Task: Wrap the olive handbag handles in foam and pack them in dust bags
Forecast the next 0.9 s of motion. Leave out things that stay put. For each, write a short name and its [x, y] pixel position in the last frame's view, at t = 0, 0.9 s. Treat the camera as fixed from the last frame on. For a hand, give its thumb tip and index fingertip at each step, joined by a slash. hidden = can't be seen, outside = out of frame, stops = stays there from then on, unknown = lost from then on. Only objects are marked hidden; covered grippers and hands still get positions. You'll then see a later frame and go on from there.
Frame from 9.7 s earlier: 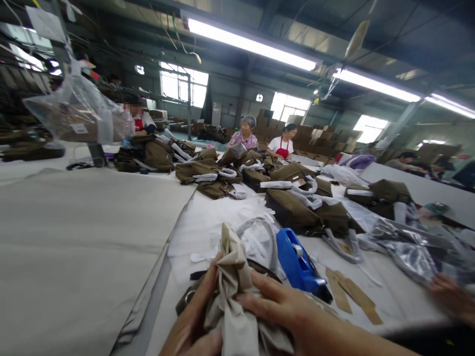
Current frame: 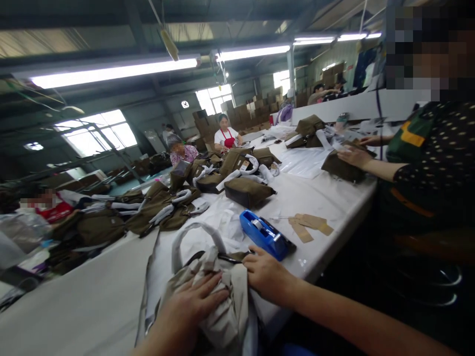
beige stuffing paper sheet: [215, 302] [224, 297]
left hand: [195, 310]/[230, 295] [232, 314]/[242, 292]
right hand: [243, 279]/[243, 282] [249, 285]/[244, 269]

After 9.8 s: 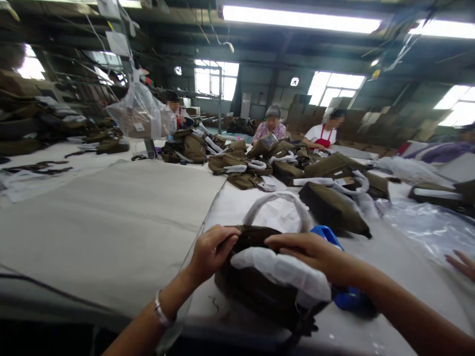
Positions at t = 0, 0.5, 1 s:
beige stuffing paper sheet: [111, 232] [111, 232] [121, 232]
left hand: [234, 237]/[240, 235] [162, 279]/[162, 267] [156, 276]/[158, 276]

